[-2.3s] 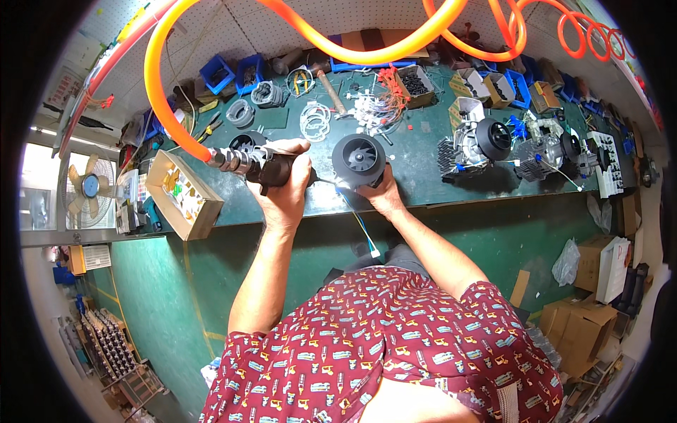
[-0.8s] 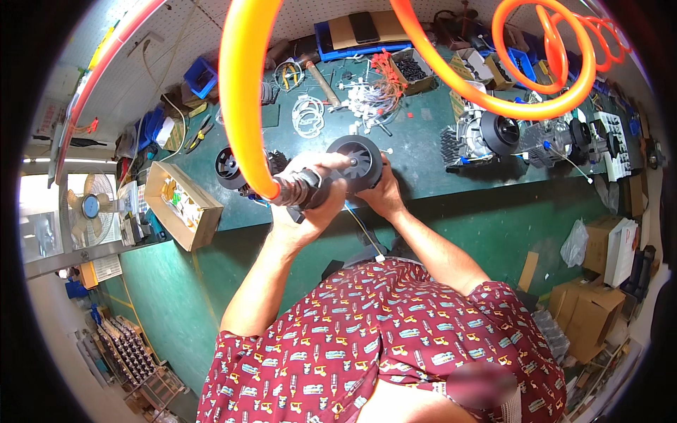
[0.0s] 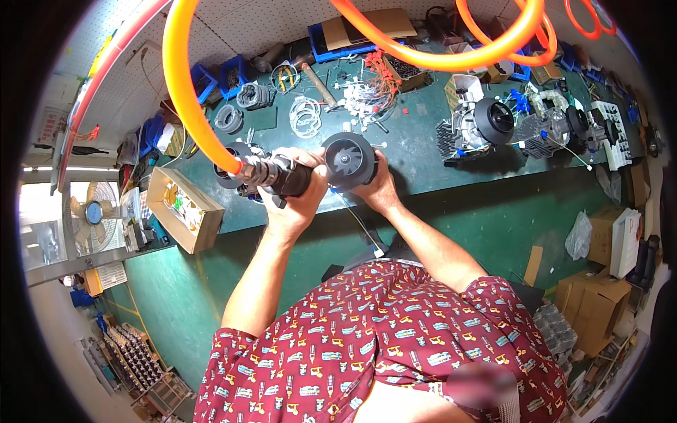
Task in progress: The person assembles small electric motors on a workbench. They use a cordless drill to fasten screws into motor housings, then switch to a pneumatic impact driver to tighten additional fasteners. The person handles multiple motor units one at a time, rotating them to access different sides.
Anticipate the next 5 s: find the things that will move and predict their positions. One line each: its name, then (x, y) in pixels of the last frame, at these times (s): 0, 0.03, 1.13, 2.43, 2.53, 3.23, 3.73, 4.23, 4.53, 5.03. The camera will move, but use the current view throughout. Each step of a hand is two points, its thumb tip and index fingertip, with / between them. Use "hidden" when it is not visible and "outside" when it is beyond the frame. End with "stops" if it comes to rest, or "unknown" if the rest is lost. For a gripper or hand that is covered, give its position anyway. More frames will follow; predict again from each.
pneumatic screwdriver with orange air hose: (286, 176) (285, 175) (335, 183) (357, 168) (362, 173) (377, 150) (262, 100) (268, 107) (301, 107) (324, 121)
motor unit with black impeller: (348, 164) (348, 164) (348, 160) (344, 151) (344, 150) (342, 152) (354, 158) (356, 159) (362, 163) (354, 168)
left hand: (323, 173)/(309, 163) (323, 172)/(309, 162) (377, 171)/(358, 153) (387, 167)/(383, 156) (388, 167)/(385, 157) (402, 166)/(400, 147) (294, 108)/(290, 94) (298, 110)/(293, 100) (319, 116)/(315, 103) (338, 124)/(333, 111)
right hand: (347, 186)/(374, 149) (348, 186)/(374, 149) (343, 187)/(358, 151) (344, 187)/(360, 154) (345, 186)/(361, 154) (348, 181)/(348, 148) (354, 177)/(358, 151) (361, 174)/(363, 155) (361, 184)/(365, 159) (350, 182)/(356, 156)

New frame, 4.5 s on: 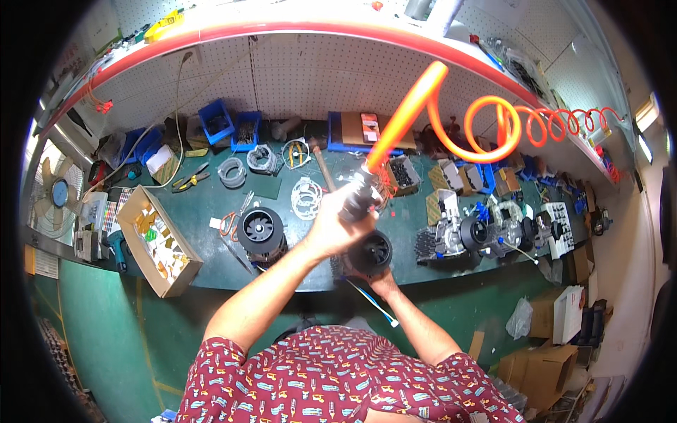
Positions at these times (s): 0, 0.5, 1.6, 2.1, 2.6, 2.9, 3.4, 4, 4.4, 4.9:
pneumatic screwdriver with orange air hose: (358, 203) (371, 220) (350, 230) (352, 227) (312, 194) (268, 182) (222, 169) (242, 159) (255, 156) (269, 149)
motor unit with black impeller: (366, 255) (370, 262) (361, 262) (340, 245) (352, 262) (361, 258) stops
left hand: (372, 216)/(370, 204) (382, 225)/(382, 214) (372, 225)/(368, 212) (368, 219)/(369, 209) (338, 189)/(335, 172) (298, 179)/(293, 162) (248, 175)/(246, 158) (275, 164)/(268, 144) (287, 159)/(278, 141) (299, 153)/(289, 136)
right hand: (352, 272)/(358, 250) (349, 269)/(356, 247) (348, 272)/(356, 250) (340, 280)/(356, 252) (345, 275)/(350, 254) (357, 278)/(374, 258) (357, 304)/(360, 300) (299, 270)/(303, 262) (293, 277)/(295, 270) (294, 278)/(296, 271)

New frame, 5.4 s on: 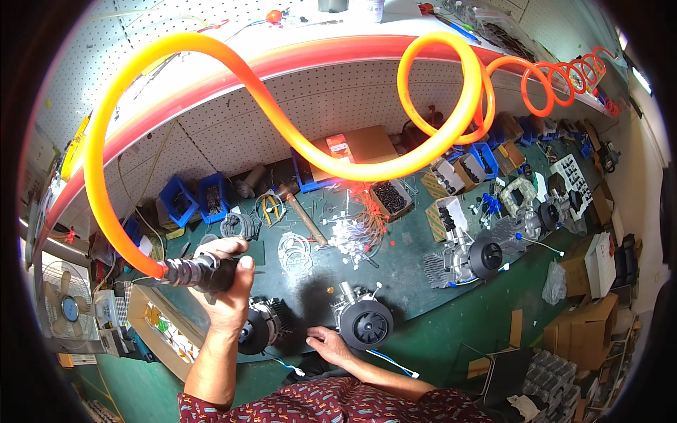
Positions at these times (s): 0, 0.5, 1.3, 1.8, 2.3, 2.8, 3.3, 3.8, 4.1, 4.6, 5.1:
pneumatic screwdriver with orange air hose: (214, 273) (214, 274) (192, 288) (190, 300) (189, 301) (196, 290) (198, 297) (176, 282) (168, 346) (178, 354) (211, 349)
left hand: (248, 262)/(227, 248) (249, 263)/(229, 249) (237, 284)/(220, 268) (220, 296)/(207, 279) (215, 294)/(202, 277) (232, 290)/(219, 272) (235, 289)/(221, 284) (207, 286)/(201, 277) (197, 347)/(187, 335) (205, 354)/(194, 343) (237, 357)/(230, 345)
right hand: (307, 339)/(308, 330) (307, 339)/(308, 330) (292, 336)/(302, 315) (263, 341)/(278, 301) (260, 339)/(269, 308) stops

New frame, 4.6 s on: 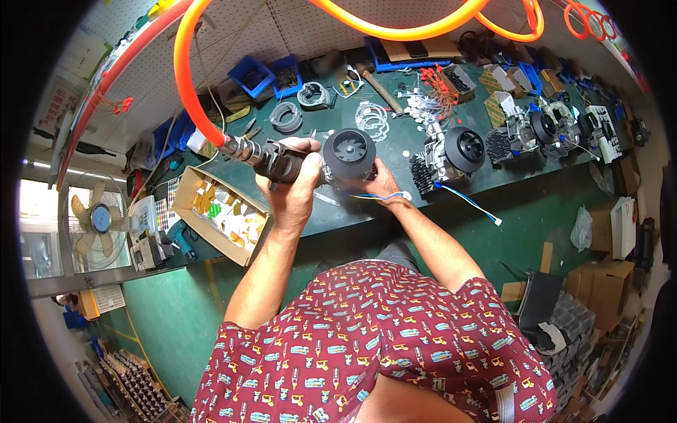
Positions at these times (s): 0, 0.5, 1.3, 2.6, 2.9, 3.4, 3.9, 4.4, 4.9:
pneumatic screwdriver with orange air hose: (276, 162) (320, 155) (313, 159) (347, 145) (362, 127) (371, 130) (383, 125) (283, 109) (284, 118)
motor unit with black impeller: (348, 159) (354, 156) (356, 156) (360, 163) (368, 169) (355, 162) (340, 155) (351, 160) (353, 159)
left hand: (315, 155)/(305, 143) (349, 163)/(347, 144) (347, 162)/(340, 154) (380, 144)/(374, 130) (395, 139)/(392, 120) (394, 142)/(390, 129) (407, 139)/(403, 126) (313, 113)/(307, 100) (310, 119)/(304, 108)

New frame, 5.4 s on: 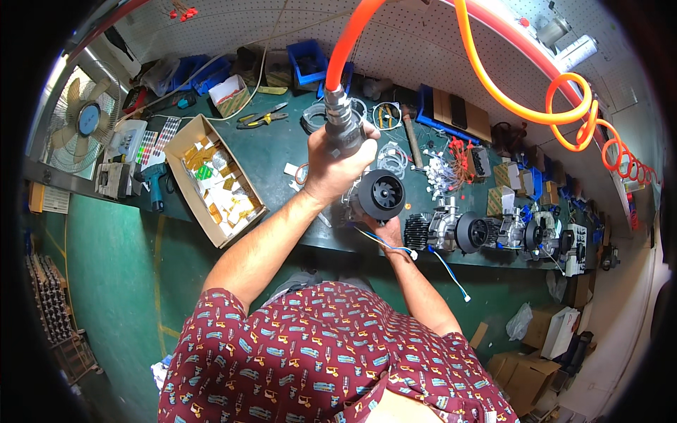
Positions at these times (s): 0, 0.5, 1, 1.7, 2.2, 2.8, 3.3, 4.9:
pneumatic screwdriver with orange air hose: (343, 131) (342, 133) (381, 136) (367, 119) (451, 116) (412, 140) (406, 128) hidden
motor unit with black impeller: (376, 197) (376, 196) (372, 200) (379, 197) (392, 206) stops
left hand: (374, 146)/(374, 133) (371, 146)/(371, 136) (397, 154)/(392, 145) (389, 136)/(389, 127) (437, 128)/(439, 115) (411, 153)/(410, 138) (402, 140)/(404, 129) (435, 353)/(433, 350)
right hand: (359, 218)/(373, 196) (361, 216)/(370, 196) (355, 217)/(373, 197) (351, 213)/(370, 188) (378, 275)/(381, 265) (365, 397)/(362, 398) (319, 391)/(317, 390) (299, 361)/(293, 358)

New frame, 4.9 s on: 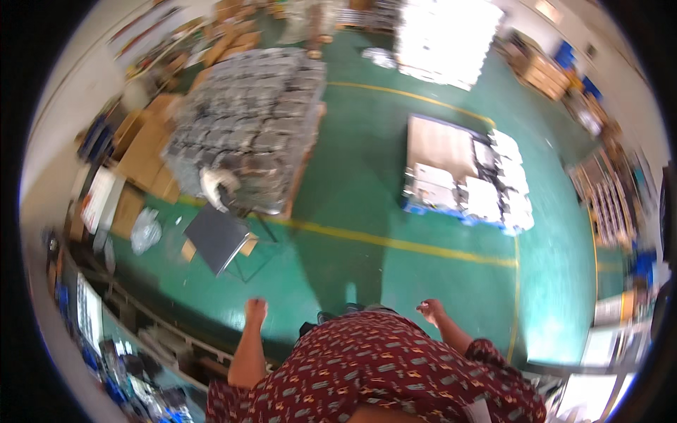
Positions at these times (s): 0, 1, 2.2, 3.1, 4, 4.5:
motor unit with black impeller: (146, 391) (146, 391) (146, 391) (146, 391) (169, 407) (184, 406)
left hand: (262, 304)/(265, 308) (261, 355)/(266, 358) (331, 398)/(334, 395) (312, 384)/(316, 380) (153, 422)/outside (169, 422)/outside
right hand: (413, 307)/(417, 307) (346, 226)/(347, 225) (255, 301)/(256, 299) (254, 282)/(251, 275) (181, 311)/(182, 310) (154, 385)/(153, 389)

